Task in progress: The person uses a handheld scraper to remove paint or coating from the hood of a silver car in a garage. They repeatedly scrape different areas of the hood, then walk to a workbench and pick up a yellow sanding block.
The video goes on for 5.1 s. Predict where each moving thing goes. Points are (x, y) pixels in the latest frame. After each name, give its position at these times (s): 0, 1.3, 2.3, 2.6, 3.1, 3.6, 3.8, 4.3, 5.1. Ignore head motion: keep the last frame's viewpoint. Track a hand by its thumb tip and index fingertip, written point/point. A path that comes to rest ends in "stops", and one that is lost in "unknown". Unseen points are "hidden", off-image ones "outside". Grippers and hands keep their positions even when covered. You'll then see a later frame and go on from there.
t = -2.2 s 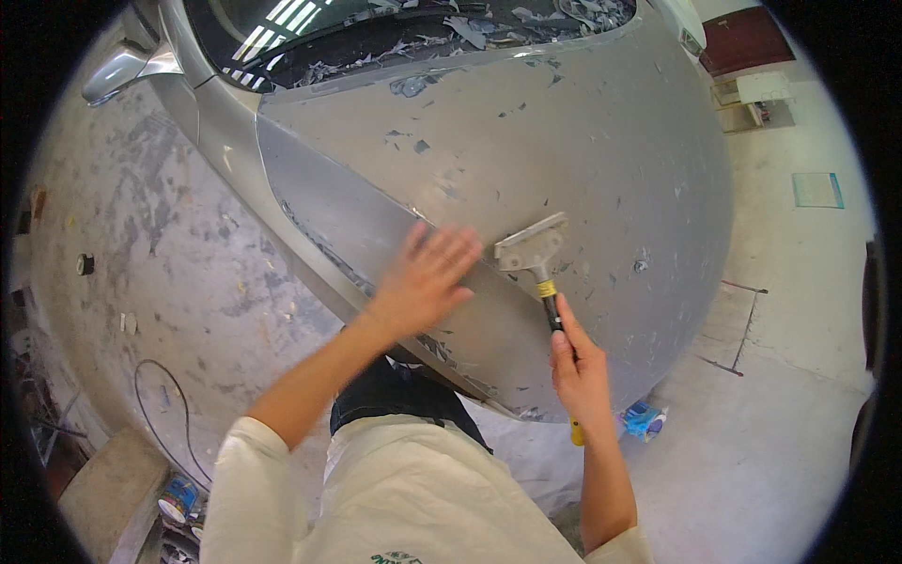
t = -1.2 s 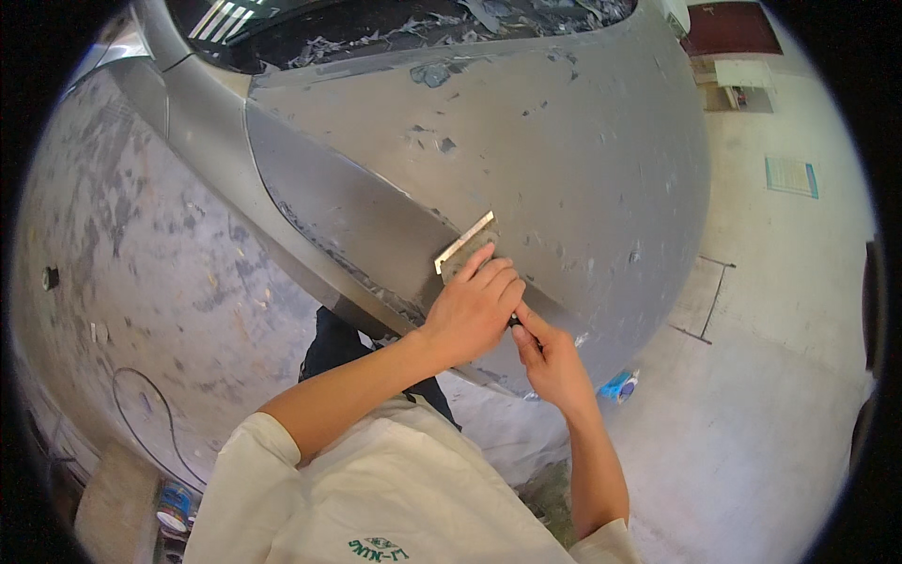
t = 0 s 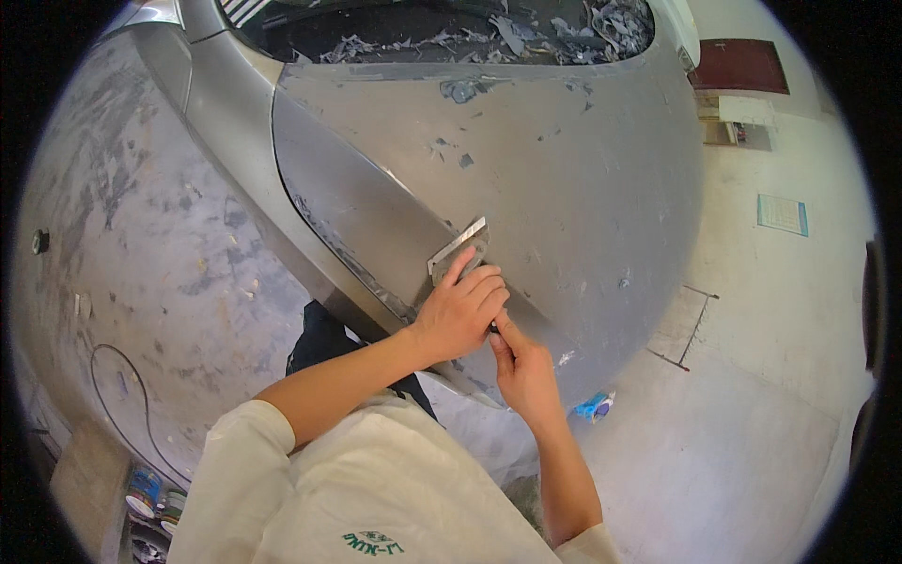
scraper with yellow and black handle: (493, 324) (481, 282) (480, 275) (503, 250) (444, 257) (407, 296) (394, 318) (385, 318) (362, 302)
left hand: (495, 311)/(501, 293) (470, 285)/(483, 242) (352, 138)/(320, 90) (369, 196)/(330, 144) (361, 250)/(327, 200) (341, 297)/(335, 281) (377, 322)/(380, 295) (390, 298)/(385, 272) (369, 265)/(357, 253)
right hand: (493, 335)/(494, 305) (485, 297)/(485, 259) (486, 290)/(478, 248) (498, 265)/(499, 223) (446, 278)/(450, 232) (412, 320)/(411, 274) (403, 337)/(399, 294) (387, 342)/(384, 299) (359, 313)/(355, 271)

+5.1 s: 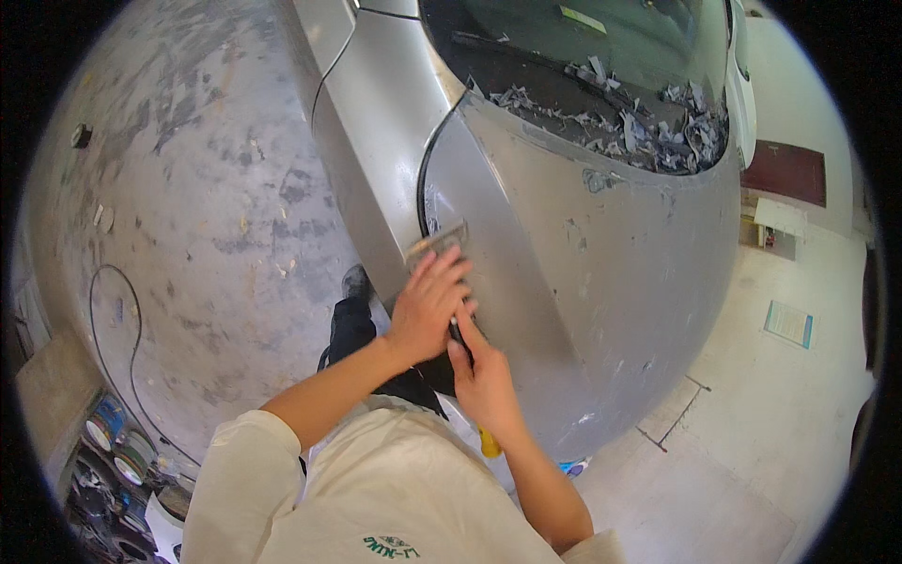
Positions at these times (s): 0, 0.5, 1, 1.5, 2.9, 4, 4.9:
scraper with yellow and black handle: (457, 333) (481, 361) (528, 379) (546, 389) (513, 453) (503, 433) (528, 457)
left hand: (470, 301)/(464, 287) (473, 353)/(497, 322) (488, 329)/(510, 283) (464, 333)/(488, 280) (436, 358)/(450, 327) (484, 434)/(514, 417) (493, 402)/(527, 378)
right hand: (453, 342)/(458, 303) (474, 376)/(486, 341) (511, 400)/(533, 371) (531, 408)/(553, 385) (508, 465)/(521, 444) (498, 434)/(504, 409) (522, 467)/(530, 449)

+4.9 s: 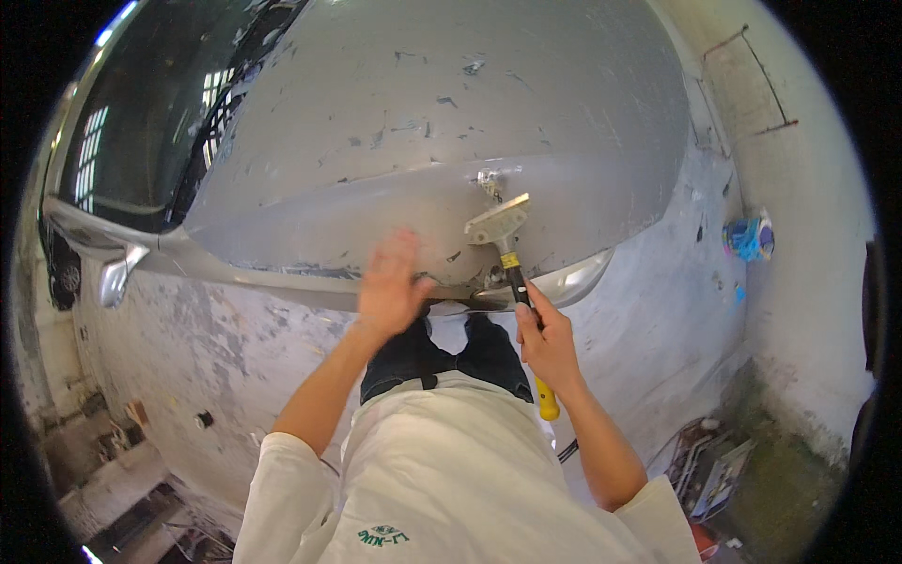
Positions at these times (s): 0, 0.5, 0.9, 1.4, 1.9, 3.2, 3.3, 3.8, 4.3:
scraper with yellow and black handle: (520, 292) (437, 311) (410, 321) (418, 321) (492, 336) (610, 356) (606, 337) (619, 312) (574, 247)
left hand: (429, 281)/(411, 235) (411, 315)/(416, 276) (426, 315)/(433, 290) (421, 318)/(437, 275) (454, 258)/(452, 196) (600, 248)/(606, 214) (547, 207)/(549, 156) (597, 212)/(596, 158) (299, 179)/(260, 171)
right hand: (516, 310)/(520, 280) (432, 328)/(442, 292) (401, 328)/(420, 300) (417, 324)/(437, 301) (480, 343)/(510, 322) (599, 364)/(626, 350) (593, 347)/(620, 331) (614, 316)/(628, 303) (570, 253)/(566, 240)

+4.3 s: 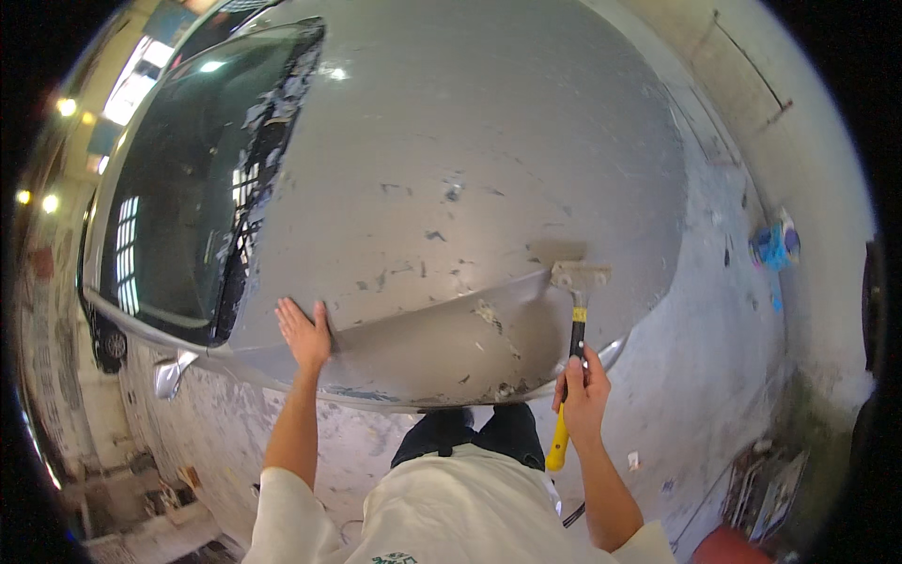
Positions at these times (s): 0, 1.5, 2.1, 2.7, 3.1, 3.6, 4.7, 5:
scraper with yellow and black handle: (576, 350) (425, 311) (429, 263) (384, 300) (329, 354) (325, 351) (317, 353) (311, 358)
left hand: (324, 304)/(288, 297) (342, 290)/(318, 261) (314, 290)/(292, 257) (299, 277)/(281, 252) (330, 356)/(317, 324) (332, 326)/(318, 306) (327, 326)/(314, 311) (324, 332)/(311, 317)
right hand: (572, 360)/(570, 342) (423, 317)/(428, 327) (421, 268)/(436, 268) (377, 307)/(383, 317) (324, 359)/(339, 330) (308, 345)/(320, 320) (298, 348)/(314, 324) (295, 352)/(314, 331)

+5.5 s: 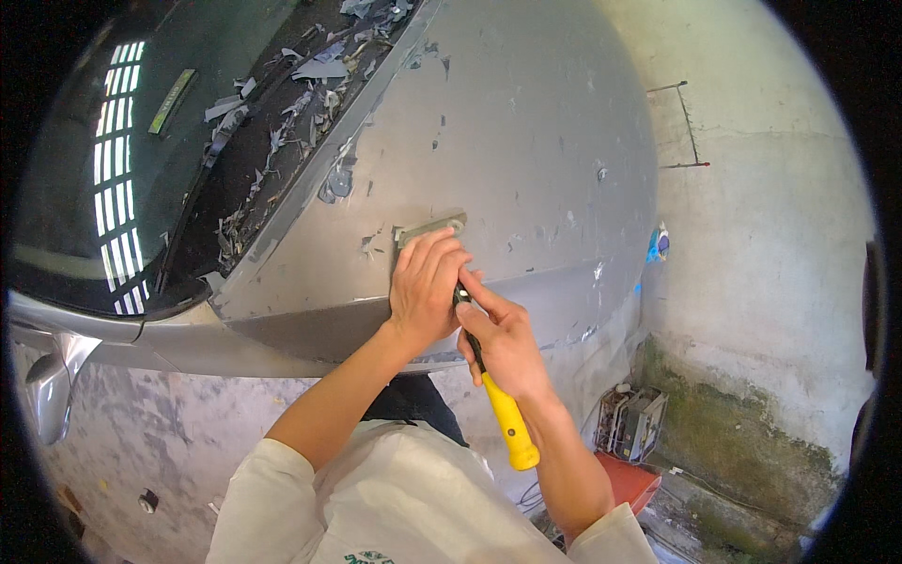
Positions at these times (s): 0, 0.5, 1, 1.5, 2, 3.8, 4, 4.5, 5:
scraper with yellow and black handle: (467, 316) (469, 318) (468, 316) (466, 316) (469, 315) (508, 298) (520, 284) (510, 211) (455, 180)
left hand: (475, 277)/(466, 258) (477, 276)/(468, 257) (473, 276)/(464, 260) (471, 274)/(460, 259) (469, 275)/(460, 257) (452, 242)/(417, 184) (448, 287)/(420, 218) (457, 321)/(447, 300) (245, 394)/(246, 390)
right hand: (459, 310)/(455, 276) (461, 307)/(455, 275) (460, 310)/(452, 276) (459, 309)/(450, 274) (461, 308)/(454, 275) (498, 301)/(515, 264) (505, 295)/(514, 284) (502, 224)/(511, 221) (460, 203)/(472, 189)

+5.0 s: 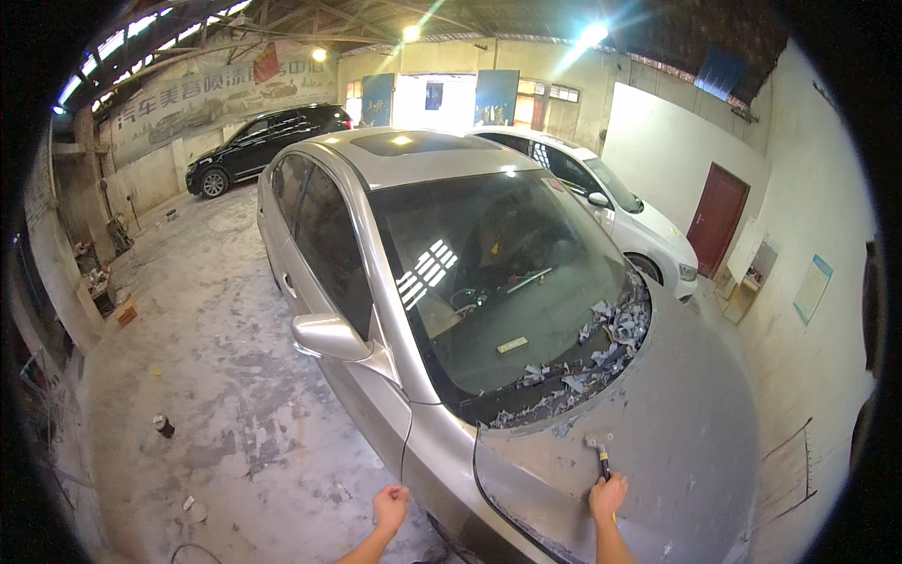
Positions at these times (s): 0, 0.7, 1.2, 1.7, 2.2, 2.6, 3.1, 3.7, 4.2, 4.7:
left hand: (407, 490)/(406, 492) (361, 491)/(361, 494) (259, 443)/(269, 453) (206, 457)/(209, 462) (180, 382)/(181, 386) (168, 334)/(168, 337) (155, 339)/(156, 344) (144, 285)/(144, 290) (139, 290)/(140, 294) (134, 274)/(134, 279)
right hand: (601, 482)/(611, 477) (601, 480)/(618, 468) (295, 425)/(298, 420) (241, 377)/(245, 379) (214, 322)/(219, 325) (250, 320)/(257, 324) (206, 279)/(210, 282) (178, 260)/(179, 262) (163, 248)/(165, 250) (155, 250)/(159, 250)

